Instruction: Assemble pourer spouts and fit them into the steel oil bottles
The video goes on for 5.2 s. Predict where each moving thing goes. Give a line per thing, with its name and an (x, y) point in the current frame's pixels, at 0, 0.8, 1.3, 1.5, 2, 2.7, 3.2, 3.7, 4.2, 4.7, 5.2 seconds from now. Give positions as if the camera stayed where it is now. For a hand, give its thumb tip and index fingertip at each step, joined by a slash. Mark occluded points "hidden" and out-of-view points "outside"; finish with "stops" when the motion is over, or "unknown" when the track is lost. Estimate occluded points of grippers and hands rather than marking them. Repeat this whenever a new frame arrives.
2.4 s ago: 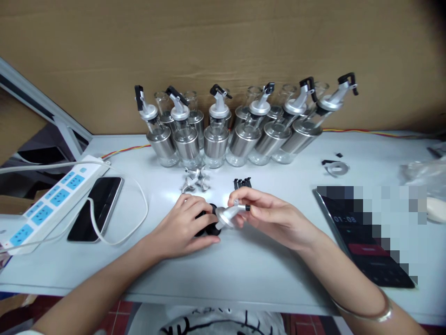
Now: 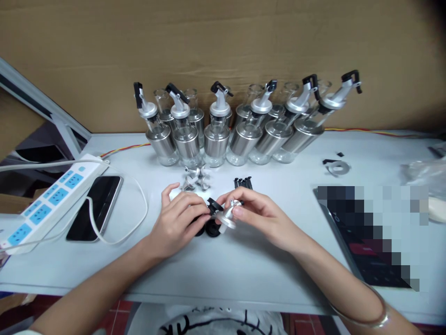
silver pourer spout: (228, 214) (239, 190) (228, 203) (229, 203) (228, 203) (226, 207) (215, 199) (216, 199) (217, 204) (218, 207) (218, 211)
black rubber stopper: (213, 207) (218, 213) (218, 213) (218, 213) (217, 214) (218, 214) (213, 211) (214, 212) (214, 217) (216, 220) (216, 223)
left hand: (206, 212)/(207, 214) (209, 214)/(208, 213) (210, 216)/(207, 215) (211, 216)/(208, 215) (211, 217)/(208, 216) (209, 218)/(208, 217) (206, 217)/(205, 219) (209, 221)/(214, 199) (211, 225)/(215, 205) (214, 226)/(216, 210) (215, 227)/(215, 217)
right hand: (230, 210)/(228, 211) (245, 188)/(241, 187) (232, 198)/(231, 197) (232, 198)/(232, 195) (233, 197)/(241, 193) (230, 201)/(239, 200) (217, 224)/(219, 200) (219, 223)/(217, 203) (224, 226)/(219, 211) (226, 224)/(221, 213) (227, 225)/(220, 216)

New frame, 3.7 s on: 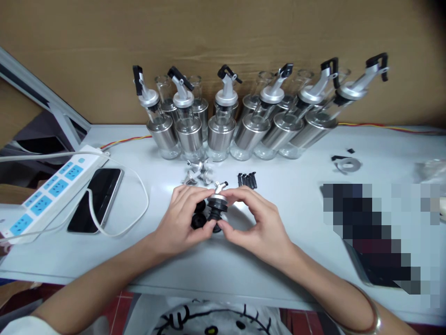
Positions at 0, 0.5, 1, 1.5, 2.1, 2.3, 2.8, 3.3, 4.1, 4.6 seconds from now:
silver pourer spout: (219, 195) (221, 199) (222, 202) (221, 206) (220, 202) (219, 205) (221, 210) (224, 210) (226, 213) (231, 219)
black rubber stopper: (217, 207) (217, 213) (219, 216) (219, 219) (217, 215) (217, 219) (219, 224) (220, 224) (221, 227) (224, 234)
black spout lever: (254, 180) (254, 180) (254, 180) (254, 180) (254, 180) (254, 180) (254, 180) (254, 180) (259, 184) (237, 208)
left hand: (211, 216)/(218, 194) (214, 220)/(218, 201) (217, 222)/(219, 205) (218, 223)/(218, 213) (216, 220)/(218, 202) (215, 221)/(223, 208) (216, 224)/(220, 213) (216, 224)/(224, 216) (220, 225)/(230, 218) (221, 232)/(231, 226)
right hand: (222, 218)/(220, 198) (227, 222)/(223, 206) (229, 220)/(224, 209) (230, 221)/(224, 212) (223, 219)/(225, 209) (216, 223)/(223, 211) (228, 221)/(228, 216) (259, 175)/(254, 173) (256, 175)/(257, 176) (233, 199)/(229, 199)

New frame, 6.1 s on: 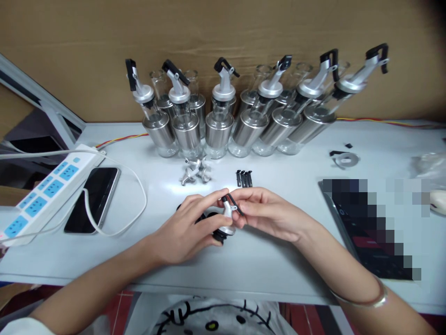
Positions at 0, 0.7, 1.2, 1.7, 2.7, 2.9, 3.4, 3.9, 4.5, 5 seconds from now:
silver pourer spout: (227, 217) (226, 215) (225, 215) (224, 211) (222, 211) (222, 210) (217, 206) (216, 210) stops
black rubber stopper: (220, 235) (218, 232) (217, 232) (216, 228) (213, 222) (213, 221) (209, 216) (208, 219) stops
left hand: (223, 242)/(228, 224) (222, 243)/(226, 221) (221, 243)/(224, 222) (218, 239)/(226, 218) (214, 231)/(228, 213) (215, 232)/(228, 212) (208, 224)/(223, 208) (208, 225)/(220, 213) (214, 229)/(218, 215) (215, 230)/(216, 219)
right hand: (239, 207)/(224, 204) (237, 211)/(219, 205) (240, 216)/(219, 208) (237, 210)/(221, 210) (239, 208)/(224, 201) (237, 211)/(224, 206) (235, 207)/(229, 212) (234, 208)/(220, 209) (232, 210)/(216, 204) (229, 210)/(218, 212)

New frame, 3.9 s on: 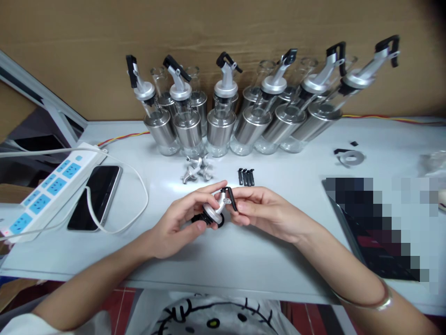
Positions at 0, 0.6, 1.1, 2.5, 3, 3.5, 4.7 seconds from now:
silver pourer spout: (217, 207) (219, 209) (218, 210) (221, 215) (221, 215) (217, 214) (224, 224)
black spout lever: (231, 196) (230, 197) (228, 198) (228, 203) (227, 201) (227, 201) (231, 213)
left hand: (210, 223)/(222, 211) (215, 227)/(220, 213) (217, 228)/(217, 217) (217, 232)/(220, 218) (218, 229)/(221, 221) (218, 227)/(217, 219) (224, 243)/(218, 234)
right hand: (236, 206)/(222, 207) (234, 208)/(217, 202) (231, 208)/(220, 210) (230, 215)/(217, 210) (227, 209)/(216, 204) (228, 212)/(215, 201) (232, 227)/(219, 218)

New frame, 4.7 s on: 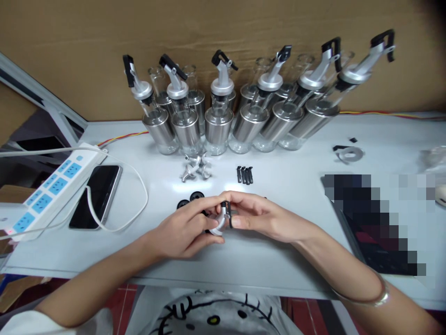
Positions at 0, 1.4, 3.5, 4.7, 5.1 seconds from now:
silver pourer spout: (221, 221) (221, 214) hidden (283, 153) (296, 140)
black spout lever: (228, 210) (227, 206) hidden (297, 143) (318, 134)
steel and glass oil bottle: (315, 97) (315, 97) hidden (234, 195) (239, 204)
left hand: (221, 240)/(215, 231) (216, 235)/(222, 223) (216, 220)/(218, 222) (220, 221)/(240, 218) (221, 227)/(227, 209)

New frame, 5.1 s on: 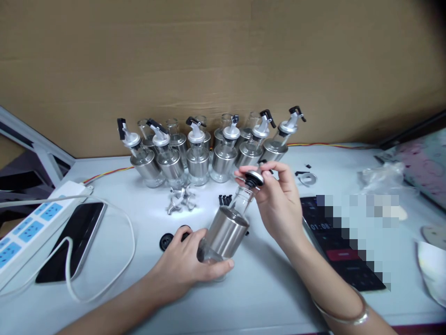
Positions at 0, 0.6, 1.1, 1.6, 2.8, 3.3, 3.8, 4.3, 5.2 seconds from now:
silver pourer spout: (255, 177) (242, 175) (240, 178) (238, 184) hidden (301, 137) (293, 128) (287, 131) (287, 131)
black rubber stopper: (251, 183) (237, 185) (236, 189) (233, 193) hidden (295, 146) (287, 137) (282, 140) (282, 140)
black spout lever: (268, 173) (249, 167) (244, 168) (239, 169) hidden (312, 125) (302, 116) (296, 120) (296, 120)
steel and glass oil bottle: (226, 233) (222, 232) (222, 234) (223, 234) hidden (275, 166) (273, 157) (269, 160) (269, 160)
steel oil bottle with spout: (274, 154) (274, 154) (274, 154) (274, 154) (274, 154) (269, 144) (273, 137) (268, 139) (268, 139)
silver pourer spout: hidden hidden hidden hidden (171, 205) (171, 205) (170, 209) (172, 212) (207, 234)
left hand: (208, 261)/(213, 240) (208, 262)/(212, 243) (207, 262)/(210, 242) (210, 265)/(215, 244) (193, 247)/(225, 247) (174, 231)/(173, 234) (173, 213)/(172, 203) (180, 214)/(181, 210) (208, 252)/(207, 245)
right hand: (261, 171)/(261, 172) (229, 204)/(243, 157) (231, 205)/(237, 166) (232, 201)/(235, 178) unknown

